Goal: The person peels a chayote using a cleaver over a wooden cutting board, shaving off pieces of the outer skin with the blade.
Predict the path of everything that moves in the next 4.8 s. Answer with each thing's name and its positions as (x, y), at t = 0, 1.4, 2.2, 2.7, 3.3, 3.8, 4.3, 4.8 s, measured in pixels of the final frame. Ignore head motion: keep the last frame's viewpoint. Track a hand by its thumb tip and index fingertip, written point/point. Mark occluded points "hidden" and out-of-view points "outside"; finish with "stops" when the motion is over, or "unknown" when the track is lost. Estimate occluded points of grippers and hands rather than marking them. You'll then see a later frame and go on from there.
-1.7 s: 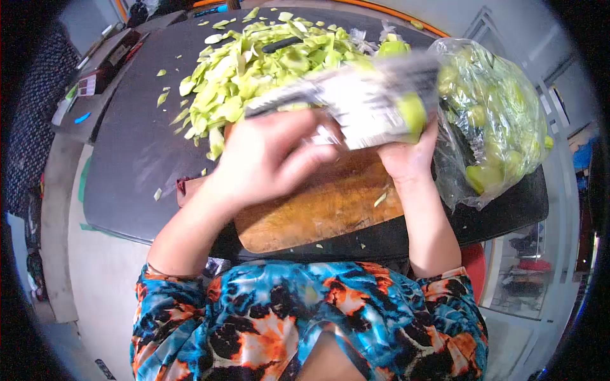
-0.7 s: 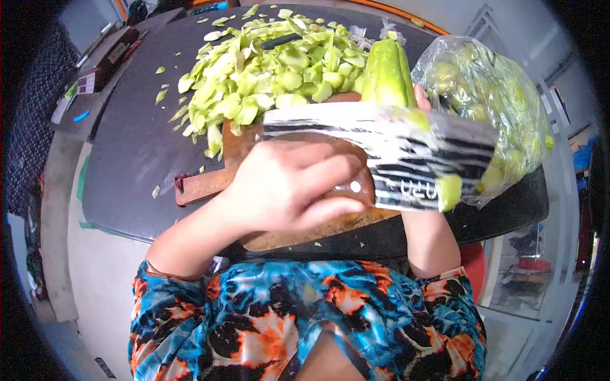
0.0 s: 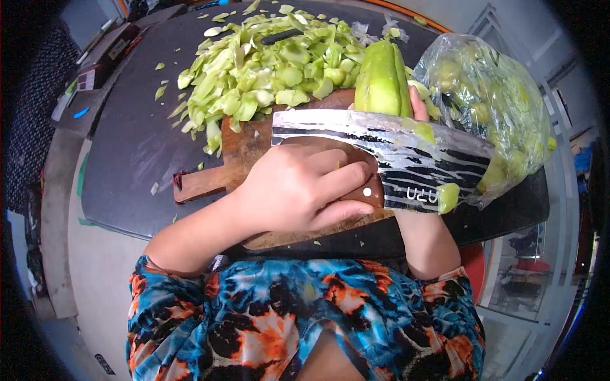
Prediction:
striped cleaver with wooden handle: (389, 157) (296, 57) (372, 137) (384, 155) (385, 148) (361, 108) (347, 105) (372, 136)
green chayote: (383, 93) (403, 87) (392, 88) (385, 98) (386, 99) (396, 89) (394, 90) (391, 85)
left hand: (360, 213)/(363, 175) (291, 92)/(283, 88) (341, 191)/(336, 160) (352, 206)/(351, 171) (349, 189)/(348, 155) (338, 160)/(328, 136) (328, 147)/(317, 123) (341, 194)/(334, 160)
right hand: (416, 94)/(374, 84) (439, 92)/(387, 76) (427, 85)/(374, 74) (417, 90)/(369, 83) (423, 99)/(386, 80) (434, 93)/(397, 73) (422, 91)/(384, 81) (417, 91)/(388, 78)

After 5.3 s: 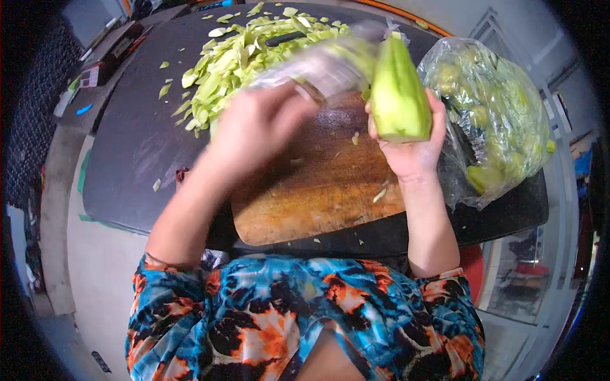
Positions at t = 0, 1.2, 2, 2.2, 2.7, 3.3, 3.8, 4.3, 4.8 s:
striped cleaver with wooden handle: (316, 74) (265, 42) (280, 39) (358, 116) (352, 112) (341, 86) (374, 149) (380, 150) (384, 155)
green chayote: (398, 91) (423, 89) (396, 92) (395, 89) (386, 90) (397, 93) (390, 90) (396, 94) (392, 100)
left hand: (311, 109)/(298, 101) (264, 72)/(258, 68) (266, 74)/(263, 76) (336, 161)/(321, 143) (332, 157)/(326, 132) (316, 128)/(301, 121) (337, 198)/(334, 163) (340, 200)/(339, 164) (350, 205)/(350, 169)
right hand: (434, 93)/(396, 75) (455, 90)/(412, 71) (431, 89)/(389, 77) (436, 98)/(408, 79) (430, 98)/(399, 80) (433, 94)/(399, 78) (423, 85)/(375, 84) (435, 85)/(379, 79) (423, 96)/(372, 87)

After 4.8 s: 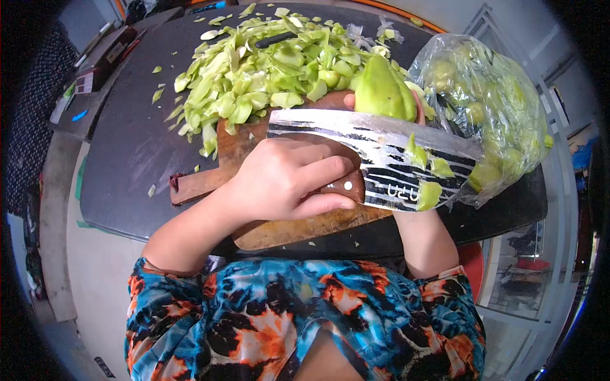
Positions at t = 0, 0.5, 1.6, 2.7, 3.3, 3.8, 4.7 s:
striped cleaver with wooden handle: (376, 156) (379, 157) (367, 149) (368, 153) (340, 110) (287, 59) (273, 58)
green chayote: (385, 99) (386, 101) (400, 94) (397, 93) (407, 91) (396, 102) (404, 101)
left hand: (342, 208)/(341, 171) (344, 212)/(343, 171) (333, 200)/(327, 163) (337, 205)/(329, 171) (322, 159)/(302, 143) (278, 92)/(274, 88) (271, 89)/(262, 85)
right hand: (417, 94)/(364, 87) (415, 97)/(367, 87) (435, 101)/(388, 85) (432, 96)/(394, 80) (441, 97)/(400, 73) (439, 93)/(376, 84) (449, 96)/(380, 85)

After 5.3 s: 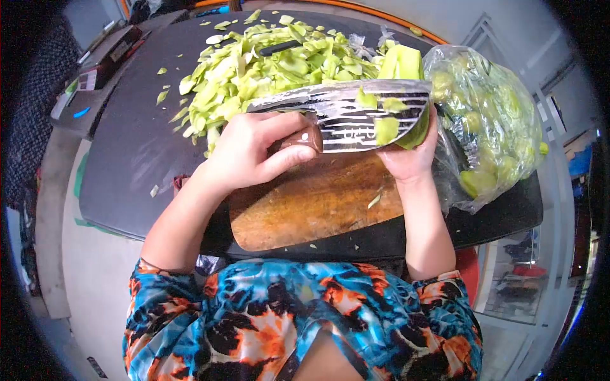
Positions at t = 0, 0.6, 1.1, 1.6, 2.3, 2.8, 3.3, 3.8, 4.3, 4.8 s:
striped cleaver with wooden handle: (335, 114) (316, 94) (338, 118) (335, 113) (337, 113) (243, 31) (357, 135) (364, 154) (364, 144) (351, 130)
green chayote: (402, 95) (413, 100) (411, 98) (399, 103) (379, 106) (385, 107) (394, 101) (394, 112) (400, 110) (405, 105)
left hand: (312, 153)/(296, 139) (298, 129)/(286, 118) (310, 161)/(291, 136) (310, 153)/(295, 132) (315, 158)/(303, 128) (233, 66)/(234, 65) (328, 175)/(323, 152) (334, 196)/(332, 162) (334, 177)/(328, 149) (326, 170)/(319, 148)
right hand: (429, 99)/(396, 78) (442, 101)/(399, 89) (436, 101)/(404, 80) (426, 100)/(394, 88) (407, 100)/(368, 96) (410, 99)/(370, 99) (421, 93)/(381, 82) (422, 103)/(383, 91) (433, 105)/(401, 87) (437, 100)/(394, 81)

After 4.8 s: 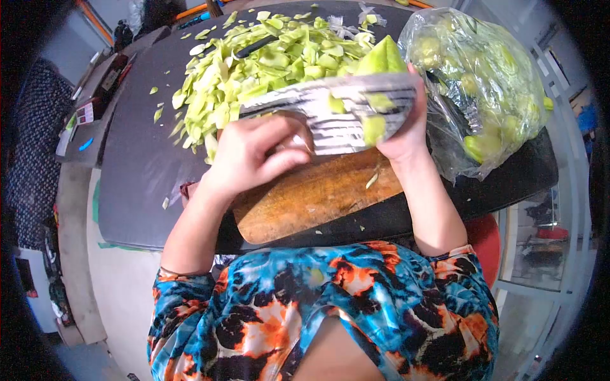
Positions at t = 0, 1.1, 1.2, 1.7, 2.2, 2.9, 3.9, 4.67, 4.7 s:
striped cleaver with wooden handle: (327, 114) (330, 93) (277, 65) (325, 117) (248, 61) (353, 136) (361, 136) (342, 128) (345, 130)
green chayote: (384, 78) (342, 103) (334, 107) (361, 82) (355, 93) (366, 84) (371, 84) (376, 77) (373, 75)
left hand: (308, 158)/(300, 137) (316, 134)/(304, 119) (269, 99)/(265, 94) (309, 162)/(295, 144) (245, 89)/(240, 86) (330, 193)/(320, 156) (340, 193)/(332, 155) (324, 180)/(312, 147) (327, 186)/(317, 149)
right hand: (417, 67)/(368, 56) (371, 84)/(333, 82) (368, 83)/(328, 80) (391, 68)/(346, 67) (386, 70)/(328, 80) (400, 70)/(342, 74) (401, 75)/(351, 79) (406, 76)/(361, 68) (403, 75)/(357, 69)

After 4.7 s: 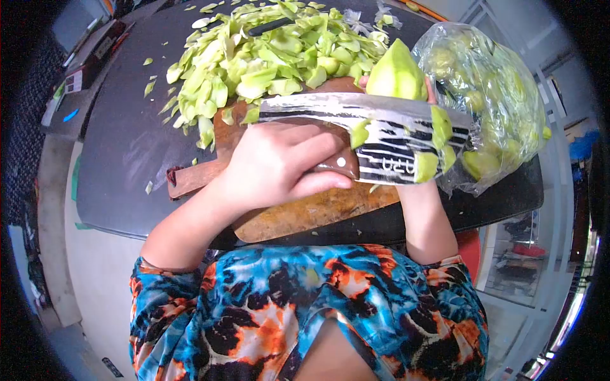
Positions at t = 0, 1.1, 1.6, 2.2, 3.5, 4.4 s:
striped cleaver with wooden handle: (369, 134) (330, 97) (352, 110) (319, 90) (344, 99) (322, 70)
green chayote: (396, 80) (396, 85) (388, 78) (387, 86) (399, 85) (382, 91)
left hand: (341, 192)/(335, 150) (325, 135)/(311, 117) (334, 154)/(319, 136) (311, 127)/(300, 113) (320, 132)/(306, 128) (304, 116)/(290, 102)
right hand: (427, 86)/(382, 70) (427, 83)/(387, 67) (426, 78)/(376, 64) (415, 79)/(374, 71) (428, 78)/(391, 66) (412, 83)/(366, 80)

